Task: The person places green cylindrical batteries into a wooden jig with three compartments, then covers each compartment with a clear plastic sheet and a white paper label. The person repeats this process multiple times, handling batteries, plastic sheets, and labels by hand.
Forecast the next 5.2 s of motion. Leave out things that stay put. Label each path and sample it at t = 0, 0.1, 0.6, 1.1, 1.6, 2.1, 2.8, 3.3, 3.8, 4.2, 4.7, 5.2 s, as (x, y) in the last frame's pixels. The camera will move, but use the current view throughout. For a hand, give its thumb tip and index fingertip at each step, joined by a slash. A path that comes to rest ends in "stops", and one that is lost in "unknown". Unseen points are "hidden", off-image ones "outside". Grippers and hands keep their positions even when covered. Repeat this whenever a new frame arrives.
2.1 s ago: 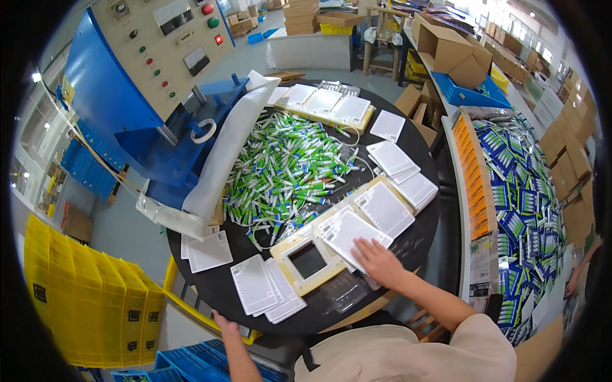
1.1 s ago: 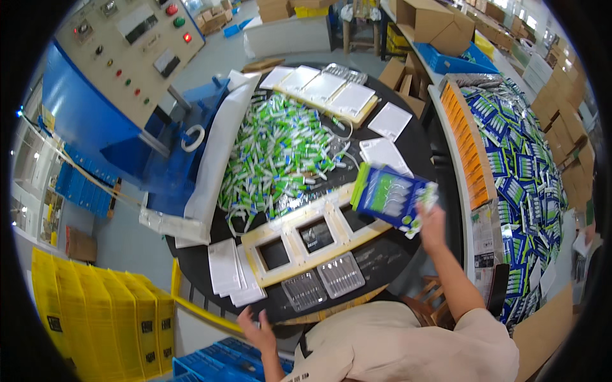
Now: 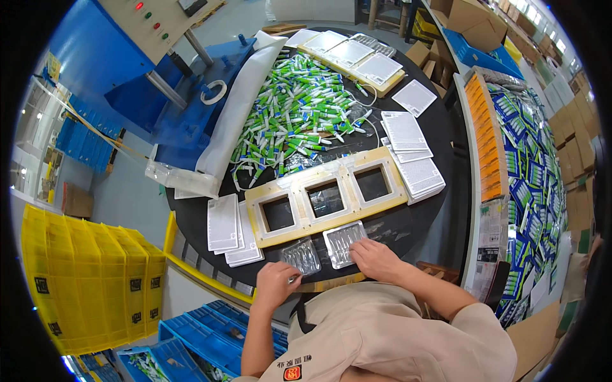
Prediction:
clear plastic blister tray: (299, 258) (290, 252) (278, 214) stops
clear plastic blister tray: (345, 244) (346, 243) (325, 198) stops
clear plastic blister tray: (304, 259) (304, 259) (304, 259) (284, 262) (372, 180) (366, 184) (372, 182) stops
stack of clear plastic trays: (345, 245) (345, 245) (345, 245) (345, 245) (349, 244) (359, 240) (359, 240) (347, 244) stops
green and white tube: hidden hidden hidden hidden hidden hidden hidden hidden hidden (232, 174) (244, 202) (247, 199)
green and white tube: hidden hidden hidden hidden hidden hidden hidden hidden (283, 167) (265, 178) (259, 205) (256, 201)
left hand: (297, 275)/(296, 273) (283, 266)/(280, 264) (280, 230)/(278, 226) (248, 235)/(250, 231) (344, 245)/(343, 238) (369, 225)/(367, 214) (375, 227)/(375, 206) (328, 261)/(322, 250) (264, 182)/(257, 182) (256, 193)/(251, 187) (277, 230)/(271, 219) (284, 233)/(279, 217)
right hand: (358, 261)/(356, 258) (360, 258)/(357, 254) (332, 218)/(331, 210) (302, 277)/(301, 273) (380, 199)/(381, 198) (377, 202)/(372, 195) (408, 162)/(406, 161) (359, 265)/(355, 258) (300, 170)/(308, 170) (290, 190)/(290, 184) (285, 236)/(278, 216) (293, 169)/(297, 163)

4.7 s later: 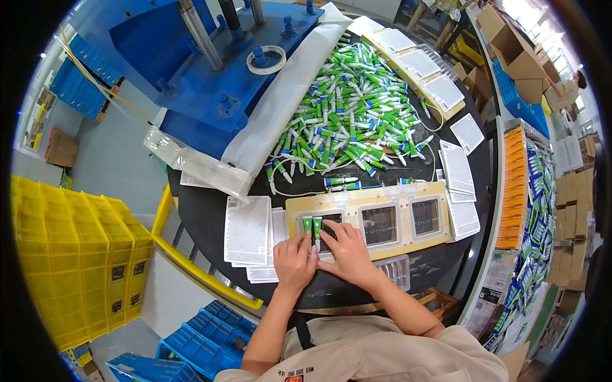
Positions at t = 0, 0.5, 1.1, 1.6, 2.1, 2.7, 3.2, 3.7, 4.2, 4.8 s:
green and white tube: (339, 180) (335, 174) (332, 224) (325, 225) (331, 232) stops
green and white tube: hidden hidden hidden hidden (361, 161) (337, 229) stops
green and white tube: hidden hidden hidden hidden hidden (291, 195) (309, 235) (329, 224) stops
left hand: (313, 247)/(309, 234) (320, 250)/(318, 233) (317, 251)/(317, 234) (315, 252)/(316, 235) (327, 155)/(318, 151) (300, 200)/(295, 195) (308, 241)/(307, 231) (328, 243)/(334, 233) (323, 253)/(324, 240) (352, 145)/(341, 143)
right hand: (322, 256)/(321, 233) (340, 177)/(344, 171) (336, 237)/(335, 229) (325, 248)/(327, 228) (363, 168)/(367, 163) (342, 243)/(342, 234) (333, 238)/(337, 233) (342, 245)/(341, 233) (330, 243)/(329, 231) (363, 178)/(369, 174)

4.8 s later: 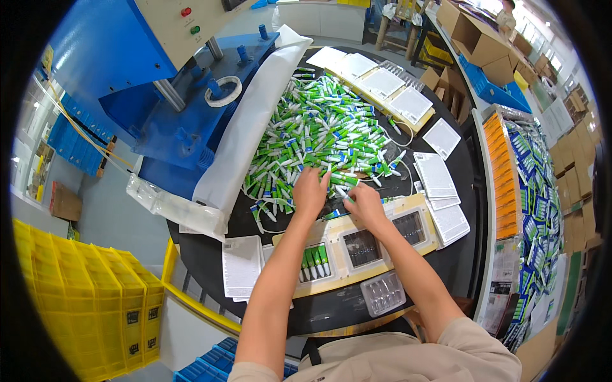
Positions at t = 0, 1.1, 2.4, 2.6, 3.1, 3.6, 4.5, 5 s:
green and white tube: (323, 174) (349, 244) (351, 250) stops
green and white tube: (342, 193) (360, 245) stops
green and white tube: hidden (372, 218) (364, 246) stops
green and white tube: hidden hidden (361, 187) (373, 238) (371, 243) stops
green and white tube: hidden hidden hidden hidden (361, 190) (382, 237) stops
green and white tube: hidden hidden hidden hidden hidden (347, 187) (396, 241) (407, 225)
green and white tube: hidden hidden hidden hidden hidden hidden (412, 202) (418, 225)
left hand: (328, 177)/(319, 177) (360, 259)/(363, 253) (347, 245)/(334, 247) (340, 247)/(332, 244) (347, 237)/(344, 222) (337, 195)/(337, 188) (382, 249)/(380, 241) (393, 247)/(396, 236)
right hand: (345, 205)/(350, 200) (380, 232)/(372, 220) (362, 203)/(362, 194) (381, 247)/(374, 239) (362, 195)/(363, 189) (388, 252)/(383, 243) (409, 210)/(408, 201) (406, 240)/(407, 231)

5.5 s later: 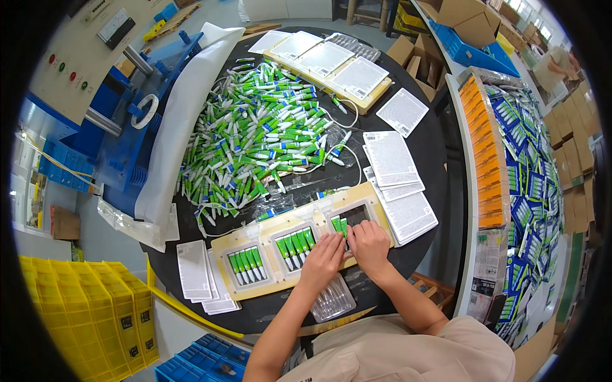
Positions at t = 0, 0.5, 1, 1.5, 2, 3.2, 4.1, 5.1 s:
green and white tube: hidden (337, 161) (360, 215) (361, 223) (356, 220) (356, 220) (356, 220) hidden
green and white tube: hidden (297, 172) (296, 188) (320, 228) (348, 221) (350, 221) (350, 221) hidden
green and white tube: hidden hidden hidden hidden hidden (365, 215) (367, 229) hidden
white printed backing card: hidden hidden hidden hidden hidden (391, 158) (369, 192) (356, 235)
white printed backing card: (193, 269) (193, 269) (193, 269) (193, 269) (193, 269) (193, 269) (196, 266) (249, 267)
white printed backing card: hidden hidden hidden hidden hidden hidden (398, 171) (391, 156)
left hand: (344, 253)/(344, 240) (304, 187)/(305, 179) (300, 194)/(297, 189) (327, 233)/(323, 222) (357, 249)/(360, 232) (357, 259)/(353, 231) (215, 295)/(199, 280) (292, 291)/(274, 275)
right hand: (349, 228)/(356, 236) (337, 170)/(343, 166) (374, 224)/(374, 214) (367, 242)/(364, 230) (371, 229)/(371, 224) (365, 227)/(367, 221) (393, 224)/(386, 208) (407, 182)/(403, 171)

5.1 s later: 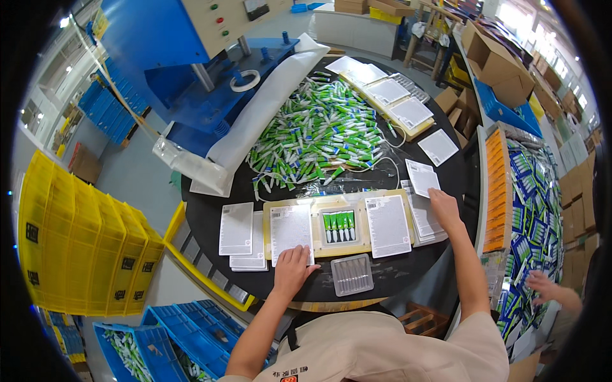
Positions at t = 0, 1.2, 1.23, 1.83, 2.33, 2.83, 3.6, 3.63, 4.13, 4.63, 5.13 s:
sealed blister pack with white back: (411, 113) (411, 113) (411, 113) (411, 113) (411, 113) (411, 113) (336, 221) (336, 222) (385, 214) (538, 229) hidden
sealed blister pack with white back: (387, 92) (387, 92) (387, 92) (387, 92) (387, 92) (387, 92) (387, 92) (387, 92) (365, 241) hidden hidden
white printed backing card: (292, 232) (360, 74) stops
white printed backing card: (423, 179) (337, 226) (337, 226) (383, 89) stops
left hand: (317, 269)/(307, 249) (336, 267)/(332, 240) (334, 267)/(331, 239) (330, 264)/(327, 236) (222, 290)/(232, 288) (251, 301)/(264, 299) (200, 250)/(212, 244) (199, 249)/(211, 242) (224, 272)/(238, 266) (312, 294)/(307, 281) (301, 284)/(299, 279)
right hand: (431, 202)/(429, 193) (342, 257)/(342, 229) (341, 254)/(342, 226) (369, 230)/(373, 211) (450, 207)/(447, 210) (422, 272)/(421, 264) (351, 257)/(343, 238) (348, 256)/(340, 237) (388, 251)/(385, 233) (489, 240)/(485, 233) (343, 286)/(340, 281)

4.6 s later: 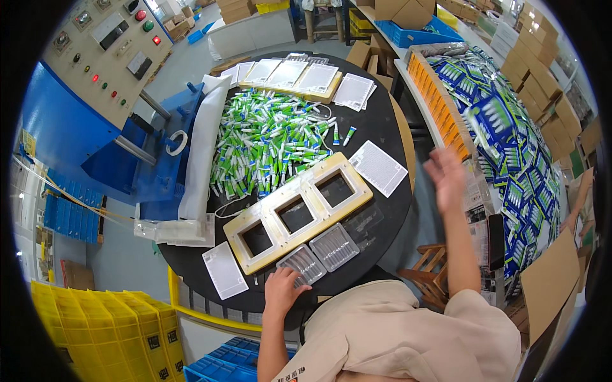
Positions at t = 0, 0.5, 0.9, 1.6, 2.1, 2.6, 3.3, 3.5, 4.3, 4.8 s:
clear plastic blister tray: (301, 265) (296, 265) (301, 269) (256, 239) stops
clear plastic blister tray: (334, 247) (325, 244) (340, 235) (293, 214) stops
clear plastic blister tray: hidden hidden hidden hidden hidden hidden (262, 240) (259, 235) (338, 192) (332, 189)
left hand: (310, 286)/(300, 277) (298, 283)/(295, 279) (300, 290)/(299, 290) (261, 261)/(260, 255) (262, 259)/(260, 259) (262, 255)/(258, 256) (260, 255)/(237, 246) (263, 258)/(235, 248) (257, 206)/(248, 197) (248, 197)/(245, 193)
right hand: (448, 155)/(441, 151) (337, 265)/(332, 262) (346, 249)/(348, 245) (358, 267)/(349, 256) (354, 262)/(350, 260) (328, 254)/(327, 250) (268, 250)/(271, 247) (273, 240)/(275, 234) (351, 212)/(349, 208) (339, 195)/(336, 187)

